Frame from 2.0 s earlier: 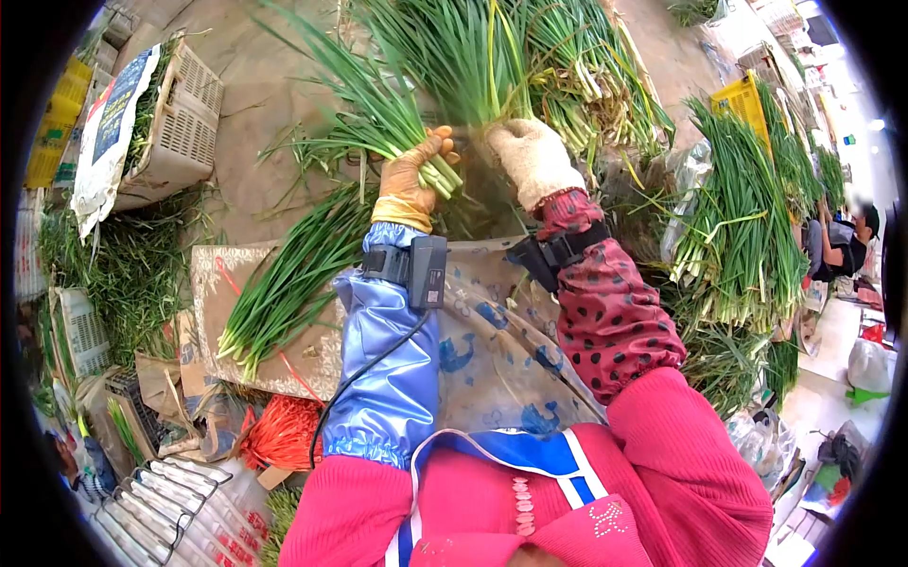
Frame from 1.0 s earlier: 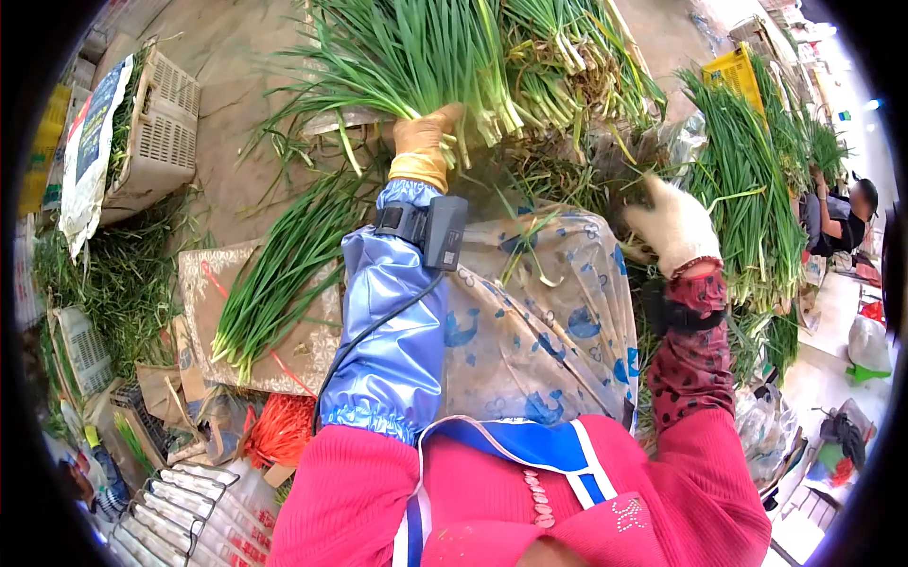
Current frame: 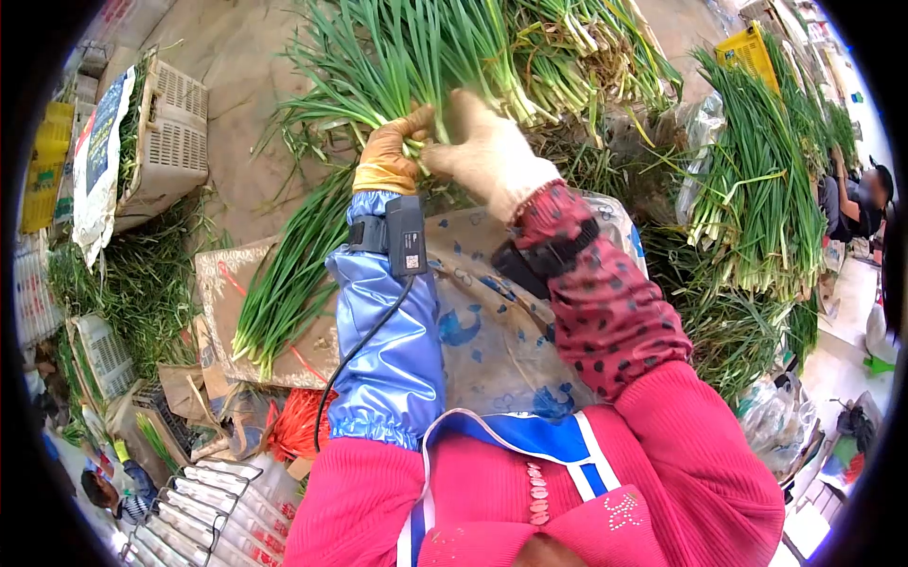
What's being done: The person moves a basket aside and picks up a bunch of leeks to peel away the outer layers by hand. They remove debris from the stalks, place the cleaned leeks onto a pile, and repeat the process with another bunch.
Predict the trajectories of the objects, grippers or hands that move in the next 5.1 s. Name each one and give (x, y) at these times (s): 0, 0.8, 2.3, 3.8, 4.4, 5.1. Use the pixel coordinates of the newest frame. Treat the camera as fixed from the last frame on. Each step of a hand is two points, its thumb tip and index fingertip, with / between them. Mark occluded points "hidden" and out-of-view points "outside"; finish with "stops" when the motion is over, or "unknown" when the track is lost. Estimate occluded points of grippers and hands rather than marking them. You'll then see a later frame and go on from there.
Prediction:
bunch of green leeks: (383, 94) (386, 96) (369, 87) (389, 96) (363, 76) (389, 81)
left hand: (425, 105)/(420, 107) (432, 114)/(429, 113) (390, 92)/(407, 88) (425, 107)/(429, 107) (404, 100)/(417, 94) (435, 97)/(427, 83)
right hand: (440, 148)/(458, 113) (429, 137)/(437, 134) (463, 211)/(462, 200) (478, 170)/(468, 187) (484, 213)/(492, 201) (516, 66)/(510, 70)

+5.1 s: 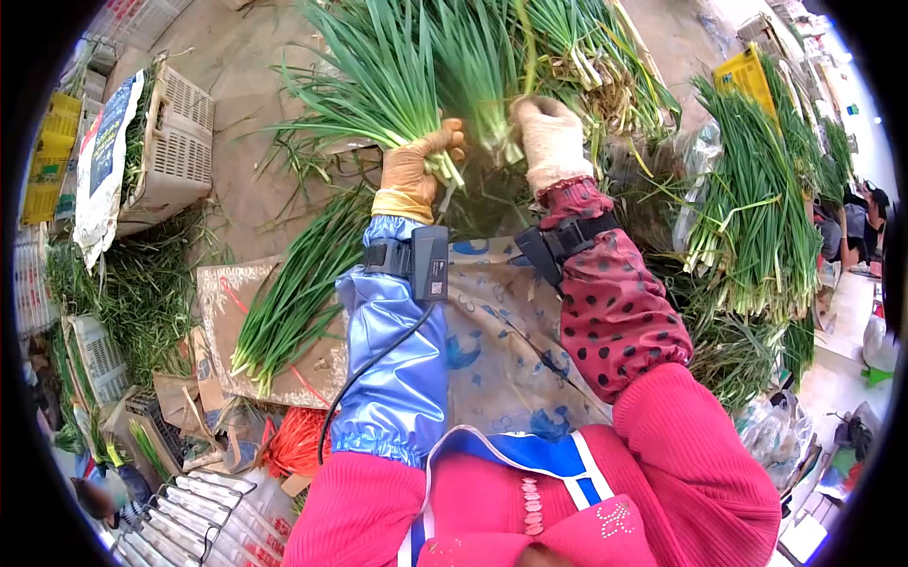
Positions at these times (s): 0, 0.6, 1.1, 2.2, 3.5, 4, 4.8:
bunch of green leeks: (400, 111) (428, 112) (396, 111) (422, 113) (358, 148) (378, 127) (364, 132)
left hand: (444, 129)/(437, 114) (472, 140)/(468, 141) (445, 134)/(435, 136) (465, 141)/(463, 133) (383, 176)/(388, 134) (426, 145)/(419, 132) (410, 140)/(403, 132)
right hand: (523, 100)/(517, 103) (543, 123)/(530, 124) (496, 156)/(519, 141) (479, 152)/(484, 142) (496, 162)/(492, 144) (468, 194)/(483, 185) (475, 179)/(481, 165)

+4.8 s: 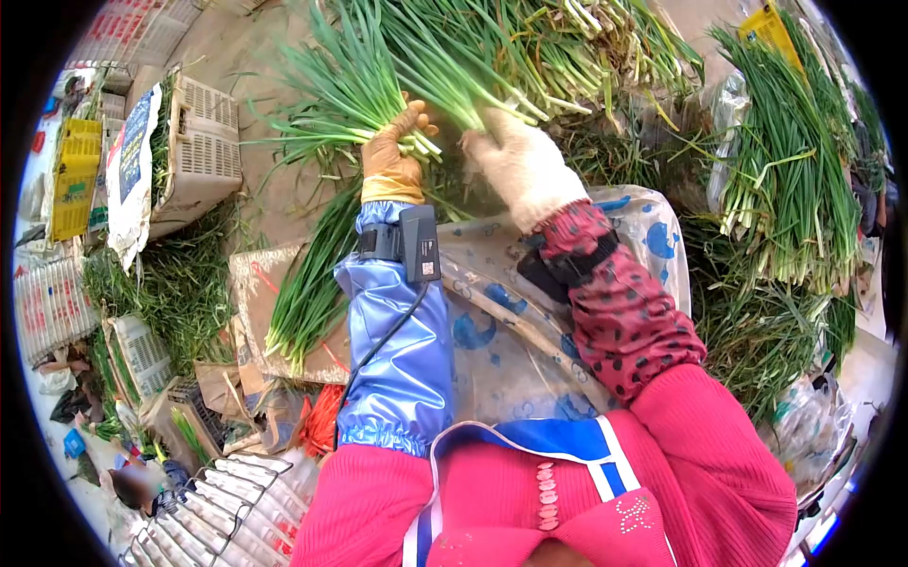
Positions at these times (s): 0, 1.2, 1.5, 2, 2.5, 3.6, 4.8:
bunch of green leeks: (366, 105) (398, 101) (391, 101) (380, 96) (400, 97) (382, 93) (387, 93)
left hand: (412, 107)/(406, 101) (436, 123)/(433, 119) (435, 123)/(429, 120) (435, 125)/(428, 128) (445, 122)/(443, 119) (407, 123)/(416, 105) (431, 112)/(429, 103)
right hand: (475, 135)/(485, 123) (471, 138)/(462, 143) (500, 113)/(490, 120) (501, 104)/(494, 108) (460, 135)/(470, 129) (445, 73)/(441, 86) (495, 112)/(502, 96)

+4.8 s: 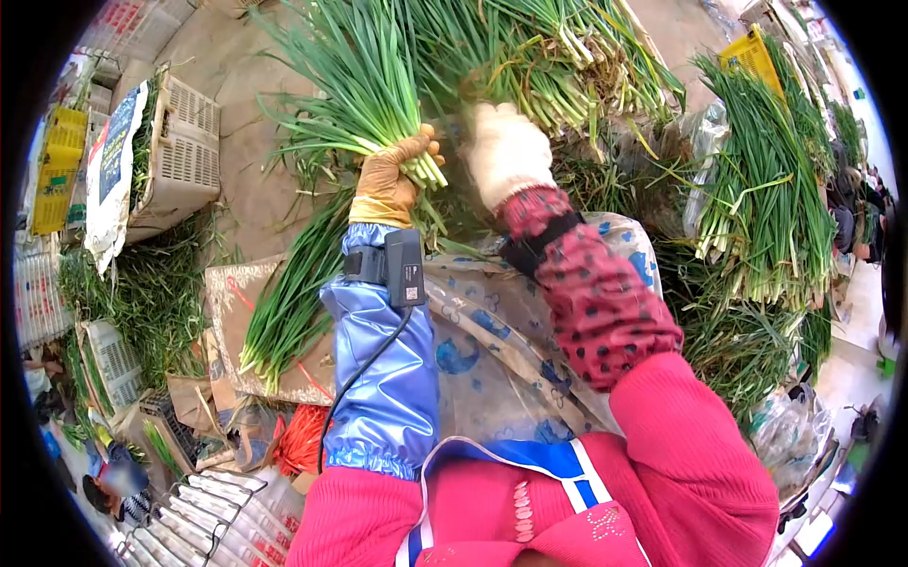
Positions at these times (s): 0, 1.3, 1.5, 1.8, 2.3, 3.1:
right hand: (483, 138)/(490, 123) (466, 167)/(461, 162) (452, 150)/(447, 154) (435, 134)/(442, 135) (443, 140)/(445, 143) (451, 146)/(450, 146)

